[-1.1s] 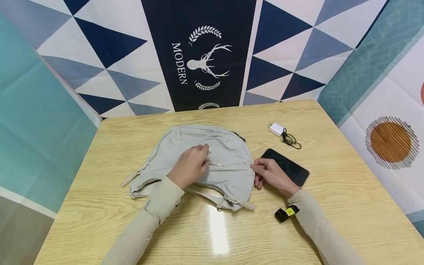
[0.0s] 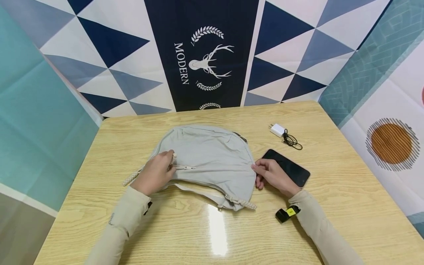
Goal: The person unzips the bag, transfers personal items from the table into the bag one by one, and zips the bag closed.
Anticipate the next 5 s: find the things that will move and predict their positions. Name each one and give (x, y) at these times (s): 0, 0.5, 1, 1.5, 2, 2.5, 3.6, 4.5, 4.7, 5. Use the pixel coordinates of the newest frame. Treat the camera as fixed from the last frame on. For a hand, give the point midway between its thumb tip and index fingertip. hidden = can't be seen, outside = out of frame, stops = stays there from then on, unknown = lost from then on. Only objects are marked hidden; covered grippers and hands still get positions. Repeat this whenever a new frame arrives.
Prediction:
left hand: (181, 165) (155, 171) (140, 174) (142, 183) (147, 170) (191, 166) (191, 181) (188, 155) (187, 150) (187, 144)
right hand: (259, 169) (259, 169) (259, 169) (258, 168) (258, 167) (258, 167) (258, 168) (223, 189) (211, 192) (211, 190)

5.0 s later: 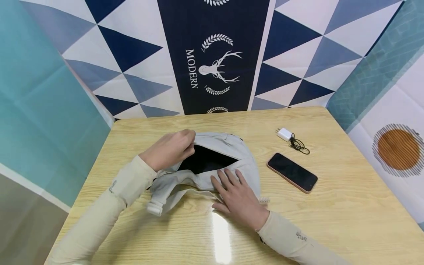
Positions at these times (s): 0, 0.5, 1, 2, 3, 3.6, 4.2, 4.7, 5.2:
black smartphone in pink case: (292, 172) (292, 172) (292, 172) (288, 171) (290, 176) (288, 177) (268, 177) (242, 177) (228, 174)
left hand: (197, 145) (194, 130) (193, 139) stops
right hand: (219, 191) (224, 188) (265, 175) (297, 176) (299, 180) (297, 183) (278, 185) (253, 184) (239, 182)

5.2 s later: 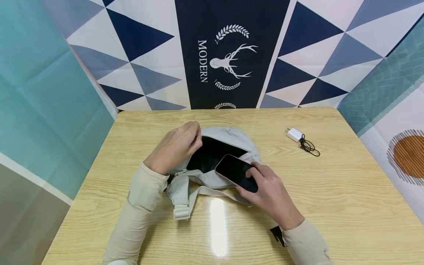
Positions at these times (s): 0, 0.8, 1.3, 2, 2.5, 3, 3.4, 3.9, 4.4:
black smartphone in pink case: (239, 174) (224, 169) (217, 167) (217, 166) (218, 168) (217, 164) (214, 157) (214, 153) (210, 156)
right hand: (250, 183) (235, 176) (226, 174) (227, 174) (234, 185) (232, 178) (228, 171) (227, 167) (223, 162)

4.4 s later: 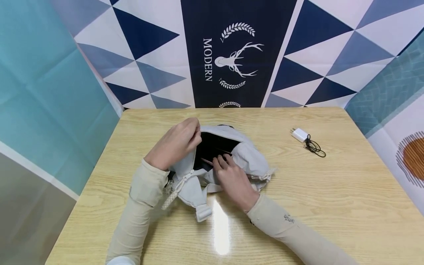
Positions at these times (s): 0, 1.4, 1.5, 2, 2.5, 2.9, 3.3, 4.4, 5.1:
light grey shoulder bag: (219, 160) (215, 162) (215, 162) (214, 163) (213, 164) stops
black smartphone in pink case: (214, 155) (208, 153) stops
left hand: (204, 133) (202, 136) (202, 136) (199, 135) (198, 137) (198, 137) (198, 137) (198, 140) (199, 141)
right hand: (226, 162) (228, 170) (229, 169) (224, 174) (226, 174) (228, 180) (243, 170) (318, 148) (322, 156)

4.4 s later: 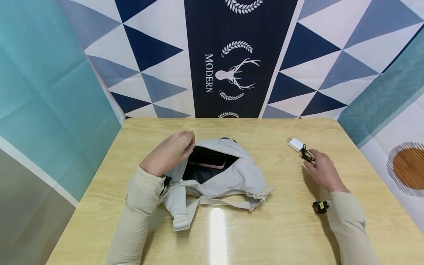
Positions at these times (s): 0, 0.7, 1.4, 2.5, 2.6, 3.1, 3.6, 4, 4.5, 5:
white charger with black cable: (302, 149) (303, 154) (303, 155) (296, 162) (296, 163) (290, 160) (275, 162) (255, 165) (240, 165) (224, 168)
right hand: (314, 156) (318, 164) (317, 164) (309, 170) (309, 168) (306, 166) (293, 169) (273, 171) (256, 172) (239, 175)

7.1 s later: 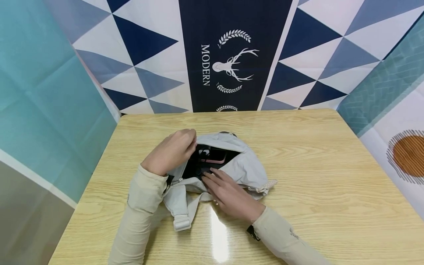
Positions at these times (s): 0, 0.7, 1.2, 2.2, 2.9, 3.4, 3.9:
light grey shoulder bag: (214, 168) (214, 168) (205, 170) (205, 170) stops
left hand: (202, 145) (203, 148) (174, 165) (170, 204) stops
right hand: (212, 184) (217, 191) (195, 210) (165, 208) (177, 197) (187, 196) (198, 192)

